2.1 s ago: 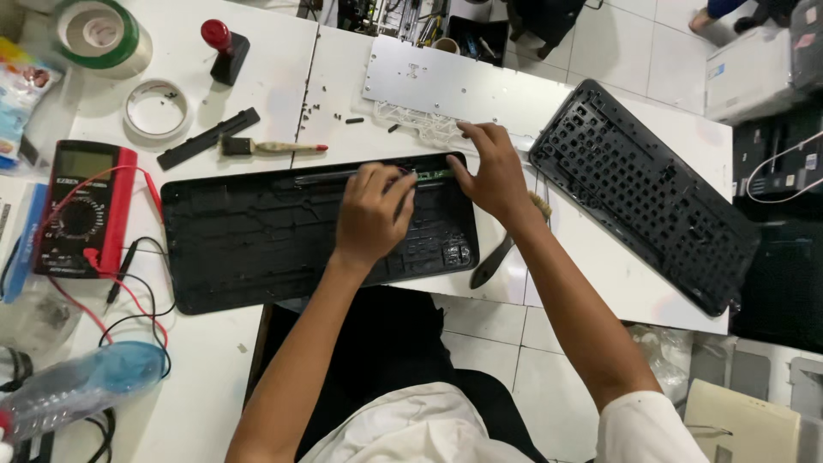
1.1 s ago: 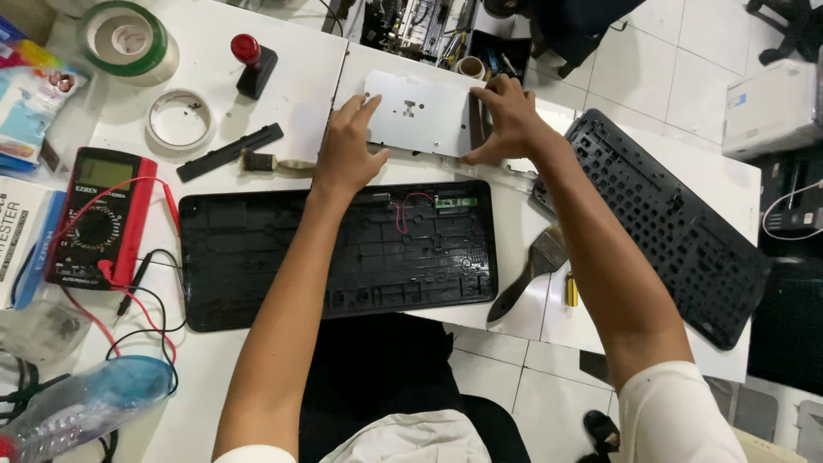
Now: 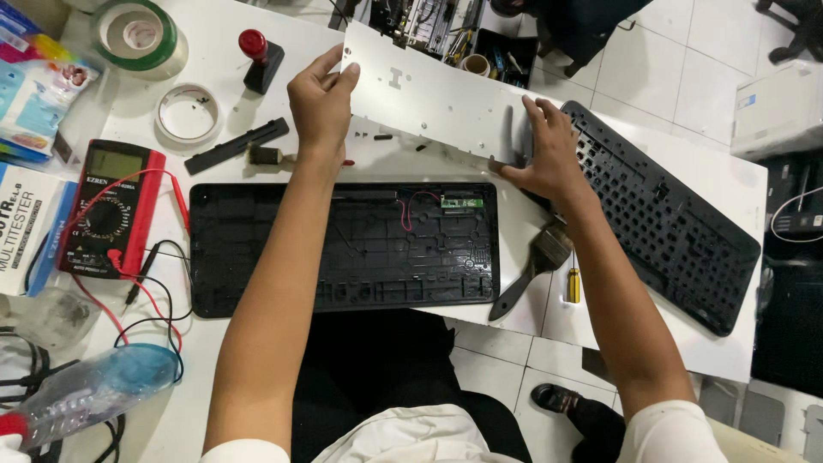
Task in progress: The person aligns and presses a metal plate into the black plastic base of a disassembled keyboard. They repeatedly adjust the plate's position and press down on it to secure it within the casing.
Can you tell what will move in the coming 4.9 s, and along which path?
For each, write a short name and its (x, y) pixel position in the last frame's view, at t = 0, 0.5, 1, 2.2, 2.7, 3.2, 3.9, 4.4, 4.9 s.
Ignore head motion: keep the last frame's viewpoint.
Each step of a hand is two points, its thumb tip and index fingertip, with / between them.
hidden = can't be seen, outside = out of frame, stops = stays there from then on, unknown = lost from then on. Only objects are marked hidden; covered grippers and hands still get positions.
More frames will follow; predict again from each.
silver metal keyboard plate: (440, 100) (421, 91) (389, 81) (338, 191) (345, 254) (348, 268) (345, 254) (348, 249) (347, 247)
left hand: (354, 67)/(339, 45) (312, 43)/(301, 26) (240, 31)/(231, 14) (133, 178)/(117, 155) (213, 238)/(192, 227) (222, 255)/(195, 246) (238, 258)/(208, 242) (400, 299)/(386, 232) (391, 285)/(406, 205)
right hand: (495, 170)/(523, 98) (502, 175)/(532, 110) (505, 188)/(527, 120) (542, 160)/(549, 120) (487, 234)/(497, 206) (491, 235)/(497, 215) (484, 223)/(493, 201) (477, 228)/(485, 206) (497, 221)/(501, 202)

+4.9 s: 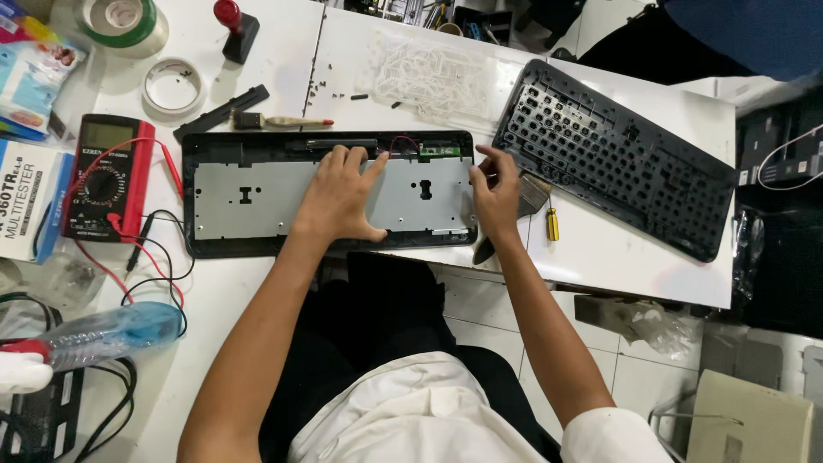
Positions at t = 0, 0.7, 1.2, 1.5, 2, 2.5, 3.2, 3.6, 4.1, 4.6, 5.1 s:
silver metal keyboard plate: (332, 197) (349, 168) (336, 209) (334, 208) (333, 183) (322, 195) (322, 194) (322, 193) (372, 163) (287, 145) (327, 162)
black plastic keyboard base: (329, 193) (329, 193) (329, 193) (327, 194) (324, 184) (322, 185) (327, 183) (329, 182) (335, 186) (312, 247) (312, 247)
left hand: (379, 236)/(386, 157) (381, 221)/(381, 119) (382, 250)/(383, 175) (383, 247)/(380, 173) (364, 227)/(366, 144) (365, 237)/(370, 163) (418, 240)/(419, 166) (416, 245)/(420, 170) (407, 204)/(411, 71) outside (176, 133)/(190, 127)
right hand: (474, 167)/(477, 149) (470, 179)/(469, 183) (472, 164)/(472, 150) (465, 167)/(468, 152) (489, 159)/(481, 149) (467, 168)/(467, 155) (468, 168)/(469, 155) (468, 168)/(468, 155) (481, 160)/(477, 149) (440, 265)/(414, 186) (485, 201)/(492, 191)

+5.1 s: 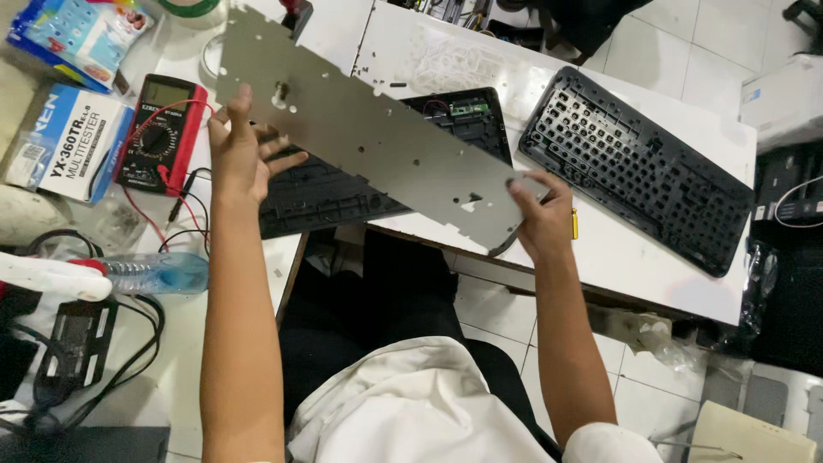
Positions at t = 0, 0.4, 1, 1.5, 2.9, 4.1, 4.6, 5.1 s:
silver metal keyboard plate: (366, 135) (399, 121) (381, 163) (372, 161) (364, 150) (363, 163) stops
black plastic keyboard base: (350, 186) (350, 186) (350, 186) (385, 166) (379, 163) (372, 167) (371, 156) (338, 128)
left hand: (238, 92)/(244, 94) (250, 125)/(249, 143) (271, 190)/(261, 192) (257, 171)/(248, 167) (250, 165)/(228, 158) (252, 177)/(227, 170) (258, 181)/(229, 172) (343, 200)/(324, 160)
right hand: (509, 188)/(516, 179) (560, 78)/(550, 81) (495, 115)/(493, 101) (497, 133)/(496, 119) (487, 133)/(494, 124) (483, 148)/(495, 139) (485, 147)/(497, 134) (480, 149)/(494, 132)

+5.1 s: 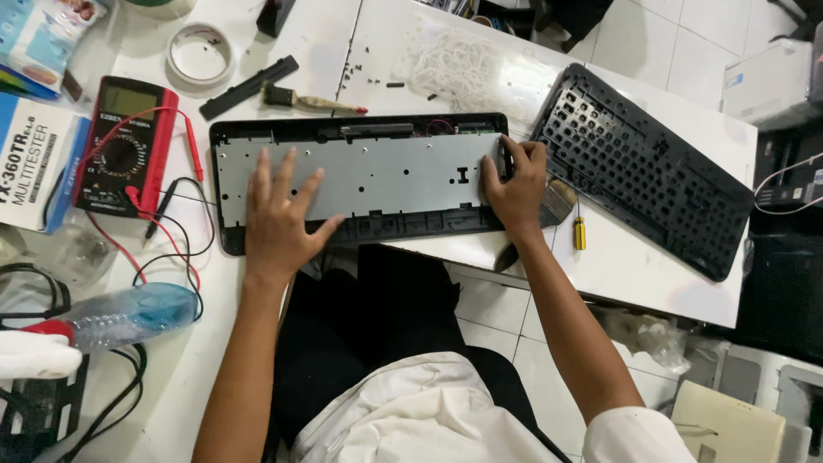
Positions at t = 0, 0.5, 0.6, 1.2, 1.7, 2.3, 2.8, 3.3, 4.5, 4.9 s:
silver metal keyboard plate: (363, 176) (361, 187) (361, 189) (363, 196) (363, 197) (360, 193) (360, 199) (359, 204) stops
black plastic keyboard base: (363, 181) (354, 186) (353, 188) (350, 195) (351, 197) (353, 194) (354, 195) (353, 202) stops
left hand: (342, 216)/(320, 173) (358, 232)/(322, 163) (358, 235)/(323, 163) (355, 239)/(332, 169) (357, 243)/(327, 173) (348, 236)/(322, 175) (335, 242)/(324, 175) (350, 254)/(341, 188) (381, 244)/(375, 204) (382, 243)/(371, 200)
right hand: (489, 156)/(503, 138) (488, 155)/(501, 140) (492, 152)/(501, 140) (500, 149)/(501, 145) (500, 150)/(500, 148) (494, 153)/(498, 149) (508, 151)/(502, 139) (511, 160)/(502, 144) (505, 160)/(503, 131) (502, 159)/(502, 141)

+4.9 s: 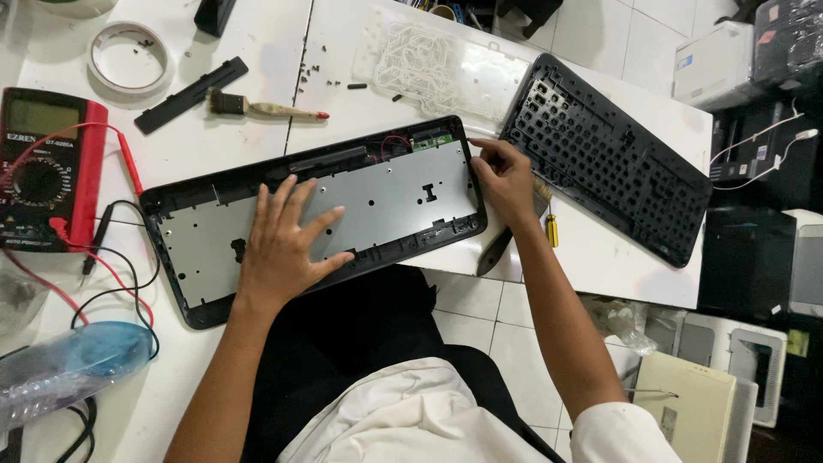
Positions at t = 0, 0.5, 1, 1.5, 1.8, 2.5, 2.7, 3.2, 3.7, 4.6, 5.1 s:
silver metal keyboard plate: (324, 216) (325, 219) (329, 217) (332, 214) (331, 214) (322, 212) (321, 191) (303, 195) (320, 213) (325, 210) (327, 210)
black plastic keyboard base: (319, 219) (319, 217) (319, 218) (319, 218) (317, 217) (314, 260) (314, 260) (314, 260) (306, 217) (307, 218) (313, 214)
left hand: (353, 256)/(338, 211) (322, 269)/(314, 198) (274, 288)/(264, 206) (253, 283)/(241, 197) (254, 291)/(246, 202) (236, 286)/(234, 177) (232, 278)/(200, 163) (222, 280)/(199, 169) (240, 281)/(234, 182) (241, 278)/(227, 193) (244, 281)/(233, 196)
right hand: (473, 159)/(472, 140) (473, 159)/(469, 145) (476, 154)/(471, 143) (475, 157)/(472, 146) (477, 156)/(472, 144) (491, 150)/(481, 140) (527, 143)/(511, 148) (517, 143)/(490, 135) (483, 151)/(476, 139) (465, 131)/(464, 127) (473, 133)/(471, 130)

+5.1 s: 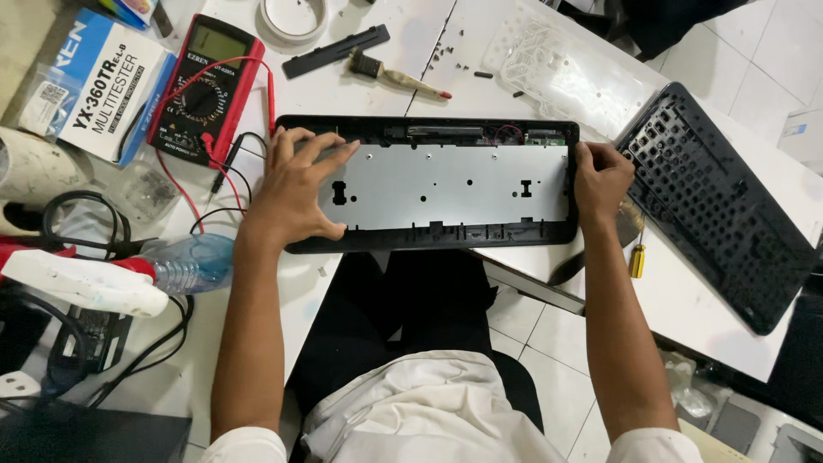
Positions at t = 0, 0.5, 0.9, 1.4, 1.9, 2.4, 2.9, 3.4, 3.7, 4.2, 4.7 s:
left hand: (341, 232)/(353, 151) (344, 217)/(346, 131) (296, 149)/(285, 111) (291, 162)/(254, 121) (295, 157)/(269, 127) (294, 164)/(277, 134) (295, 165)/(276, 134) (318, 176)/(269, 129) (320, 174)/(272, 126) (340, 179)/(267, 122) (344, 177)/(298, 124)
right hand: (580, 145)/(578, 142) (580, 145)/(579, 143) (562, 160)/(569, 139) (511, 181)/(533, 146) (512, 182)/(534, 148) (513, 180)/(541, 147) (534, 170)/(567, 145) (541, 162)/(581, 135) (538, 160)/(576, 134) (545, 162)/(576, 137) (548, 168)/(577, 137)

